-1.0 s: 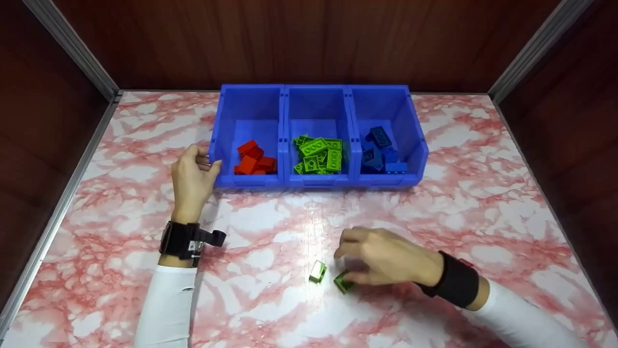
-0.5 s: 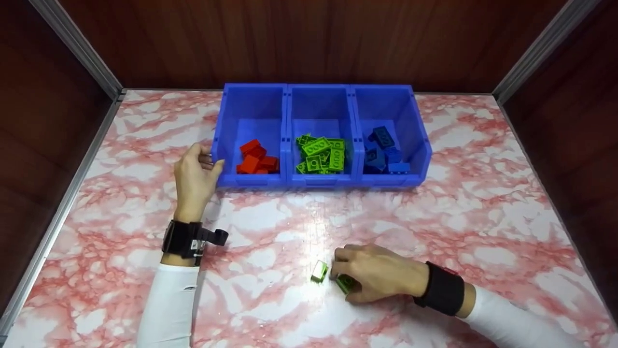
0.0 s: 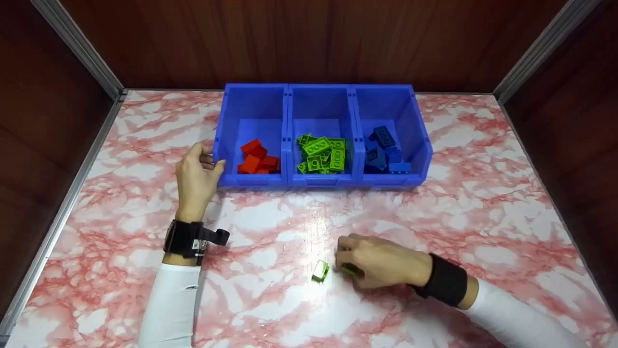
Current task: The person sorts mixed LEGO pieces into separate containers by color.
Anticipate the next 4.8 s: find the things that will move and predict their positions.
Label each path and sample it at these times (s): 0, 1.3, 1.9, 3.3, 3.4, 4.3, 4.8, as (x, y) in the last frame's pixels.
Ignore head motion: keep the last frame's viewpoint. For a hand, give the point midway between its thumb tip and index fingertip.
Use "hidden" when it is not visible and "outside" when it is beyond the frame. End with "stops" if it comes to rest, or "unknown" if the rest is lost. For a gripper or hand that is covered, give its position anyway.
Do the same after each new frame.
small green LEGO brick: (351, 270) (329, 151) (326, 154) hidden hidden hidden hidden
small green LEGO brick: (321, 273) (321, 273) (321, 273) (321, 275) (321, 275) (327, 205) (326, 153)
right hand: (352, 271) (331, 155) (329, 155) (322, 279) (322, 279) (331, 208) (326, 159)

